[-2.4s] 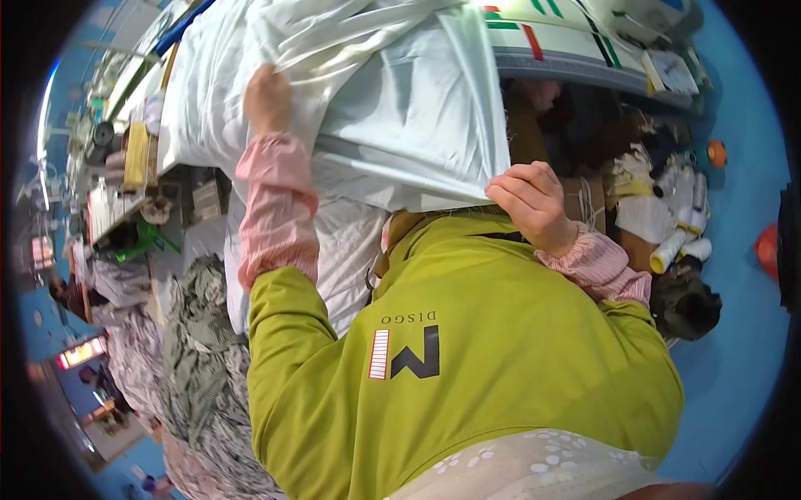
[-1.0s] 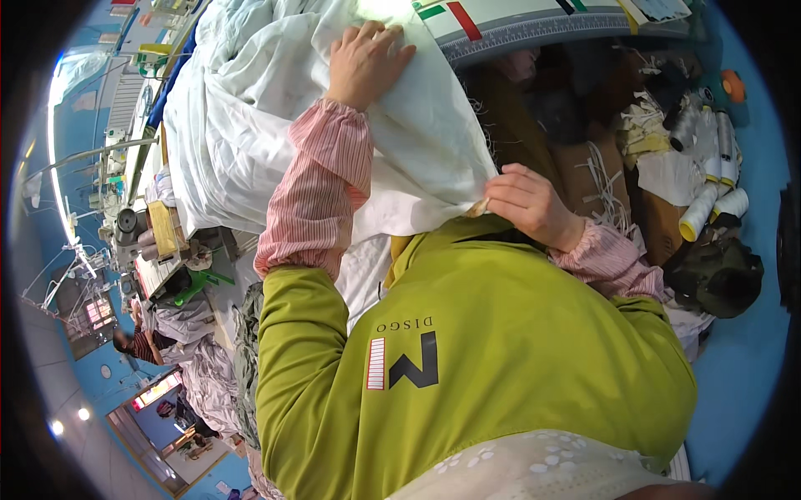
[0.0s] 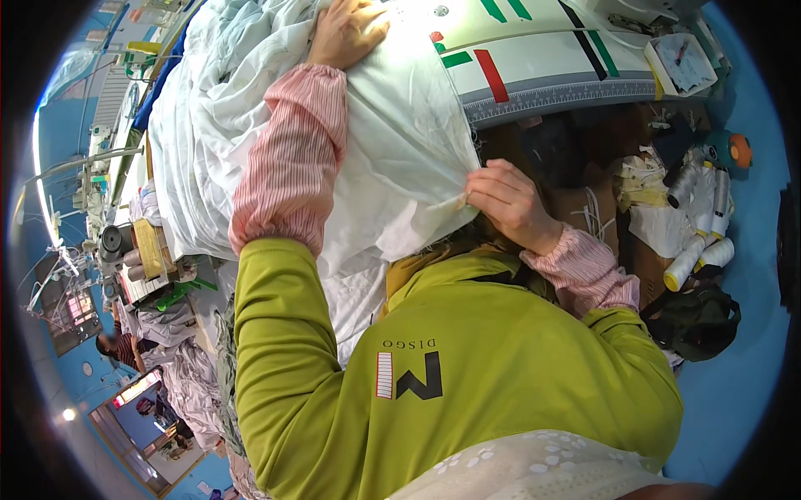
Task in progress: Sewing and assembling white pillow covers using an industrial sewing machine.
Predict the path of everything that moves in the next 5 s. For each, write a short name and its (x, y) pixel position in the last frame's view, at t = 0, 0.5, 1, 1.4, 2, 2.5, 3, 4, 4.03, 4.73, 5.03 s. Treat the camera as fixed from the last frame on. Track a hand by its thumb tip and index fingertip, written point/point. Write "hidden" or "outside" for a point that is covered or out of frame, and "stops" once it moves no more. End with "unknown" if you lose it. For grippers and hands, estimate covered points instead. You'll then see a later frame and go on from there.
large pale mint-white fabric cover: (332, 125) (295, 167) (298, 148) (299, 104) (336, 101) (346, 89) (309, 177) (359, 240) (359, 222) (411, 196) (404, 193)
left hand: (384, 27)/(381, 14) (474, 284)/(496, 277) (465, 156)/(466, 136) (405, 56)/(401, 37) (365, 17)/(364, 16) outside (335, 97)/(329, 66) (249, 250)/(210, 265) (246, 230)/(209, 237) (320, 250)/(321, 245) (341, 270)/(343, 264)
right hand: (479, 200)/(476, 196) (471, 202)/(464, 203) (477, 198)/(473, 196) (468, 153)/(462, 149) (445, 87)/(431, 82) (425, 47)/(416, 40) (471, 177)/(463, 164) (660, 162)/(614, 106) (667, 149)/(633, 103) (642, 150)/(616, 122) (583, 240)/(583, 218)

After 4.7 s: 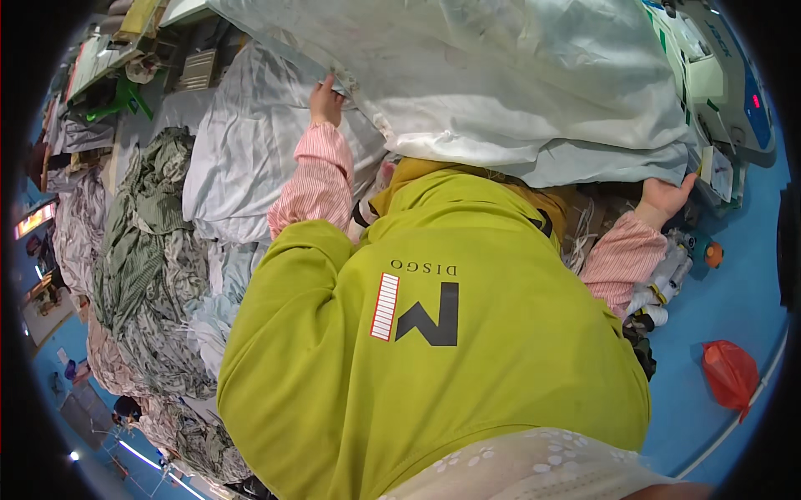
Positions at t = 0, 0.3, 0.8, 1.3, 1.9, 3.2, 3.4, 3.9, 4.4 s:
large pale mint-white fabric cover: (488, 75) (476, 71) (529, 33) (566, 22) (494, 47) (457, 52) (456, 54) (461, 51) (499, 43)
left hand: (327, 75)/(326, 75) (365, 93)/(363, 93) (463, 85)/(483, 60) (561, 42)/(597, 28) (464, 76)/(472, 63) (452, 90)/(446, 86) (448, 90)/(442, 86) (435, 80)/(429, 77) (425, 36)/(416, 39)
right hand: (693, 171)/(680, 146) (627, 200)/(624, 188) (519, 122)/(523, 85) (606, 97)/(602, 65) (580, 150)/(573, 148) (536, 152)/(538, 143) (548, 152)/(545, 146) (569, 152)/(570, 148) (630, 163)/(628, 166)

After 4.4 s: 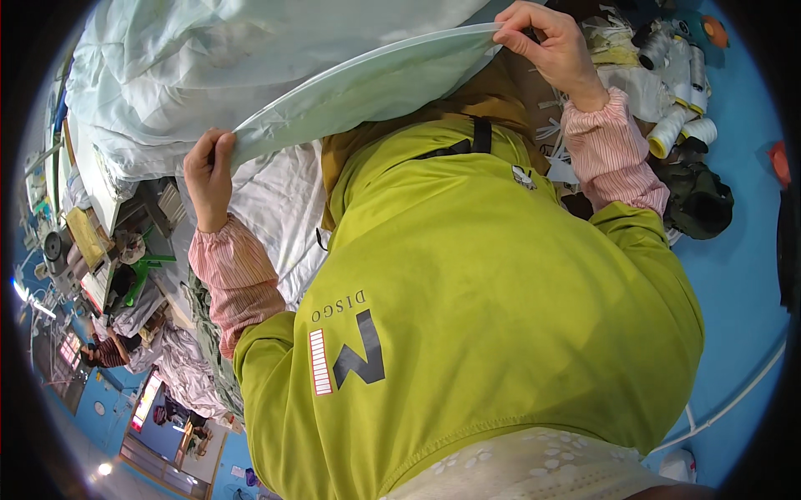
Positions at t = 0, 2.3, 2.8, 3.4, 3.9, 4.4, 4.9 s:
large pale mint-white fabric cover: (275, 69) (124, 105) (124, 258) (155, 295) (151, 272) (211, 135) (188, 18)
left hand: (229, 135)/(230, 140) outside outside (195, 488)/(198, 485) (190, 471)/(193, 473) (104, 331)/(103, 327) outside
right hand: (499, 33)/(505, 36) (301, 115)/(283, 36) (149, 141)/(157, 79) (128, 290)/(117, 291) (132, 279)/(117, 278) (446, 189)/(444, 183) (456, 128)/(451, 123)

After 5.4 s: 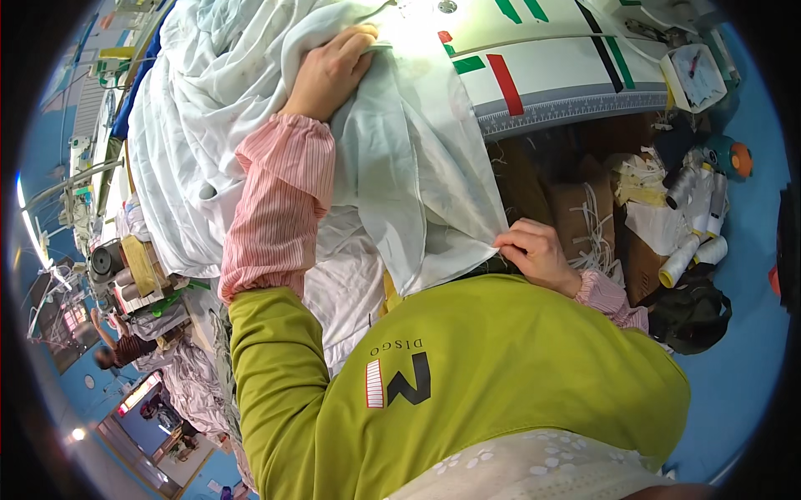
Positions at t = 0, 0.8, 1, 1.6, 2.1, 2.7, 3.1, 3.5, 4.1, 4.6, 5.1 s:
large pale mint-white fabric cover: (338, 131) (320, 92) (319, 79) (304, 71) (234, 137) (229, 417) (242, 422) (284, 216) (304, 128) (305, 110) (288, 100)
left hand: (369, 55)/(374, 43) outside outside outside (49, 168)/(49, 172) (168, 469)/(166, 475) (187, 486)/(178, 475) (320, 189)/(319, 178) (292, 92)/(291, 77) (274, 61)/(274, 45) (260, 30)/(256, 19)
right hand: (502, 251)/(500, 246) (482, 163)/(478, 154) (466, 121)/(460, 112) (415, 45)/(415, 39) (473, 78)/(463, 54) (264, 314)/(243, 313) (269, 373)/(257, 377) (490, 277)/(490, 278) (485, 217)/(487, 211) (474, 165)/(476, 156) (446, 93)/(446, 83)

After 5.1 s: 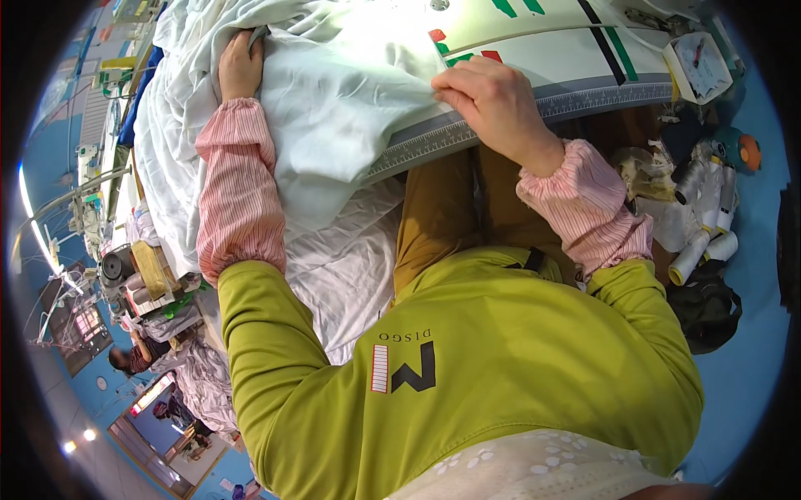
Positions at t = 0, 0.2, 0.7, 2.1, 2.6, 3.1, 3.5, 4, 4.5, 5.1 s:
large pale mint-white fabric cover: (288, 106) (283, 97) (244, 116) (294, 170) (290, 169) (279, 166) (276, 152) (320, 61) (300, 77) (306, 67)
left hand: (259, 38)/(254, 27) (254, 30)/(248, 23) (193, 20)/(185, 26) (466, 196)/(479, 187) (460, 169)/(470, 161) (462, 165)/(471, 156) (382, 167)/(365, 159) (262, 65)/(239, 58) (243, 95)/(229, 77) (232, 83)/(224, 66)
right hand: (442, 94)/(441, 84) (427, 67)/(427, 58) (406, 32)/(404, 29) (438, 50)/(438, 48) (452, 82)/(440, 80) (452, 78)/(444, 74) (480, 144)/(464, 140) (500, 128)/(493, 119) (699, 66)/(699, 51) (707, 38)/(709, 41)

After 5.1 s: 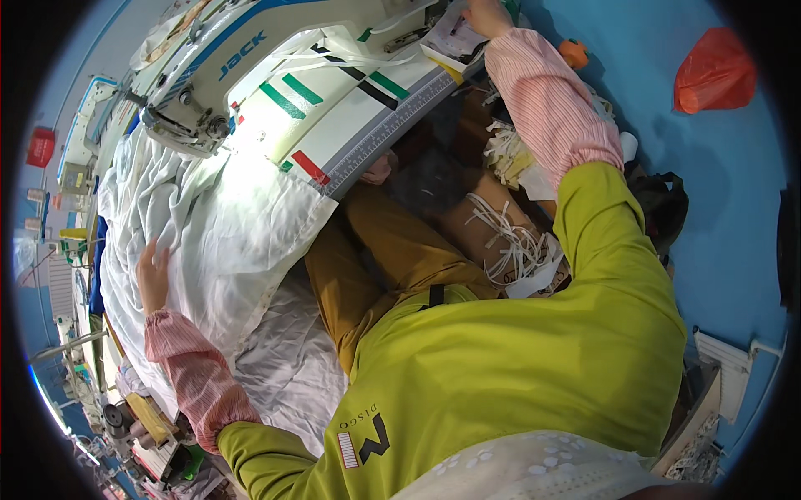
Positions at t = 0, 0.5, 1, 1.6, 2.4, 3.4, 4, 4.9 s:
large pale mint-white fabric cover: (206, 231) (214, 306) (214, 306) (214, 306) (214, 306) (195, 271) (195, 263) (182, 260)
small white label: (463, 27) (374, 230) (355, 284) (366, 294) (338, 279) (234, 197) hidden hidden
left hand: (162, 256)/(154, 244) (359, 250)/(370, 224) (342, 290)/(347, 275) (355, 300)/(358, 287) (336, 296)/(337, 290) (236, 199)/(234, 194) (235, 187)/(235, 183) (224, 179)/(217, 180)
right hand: (461, 13)/(465, 13) (392, 243)/(390, 243) (361, 292)/(360, 288) (361, 288)/(361, 283) (344, 268)/(348, 268) (318, 239)/(306, 238) (314, 241)/(301, 240) (290, 220)/(278, 221)

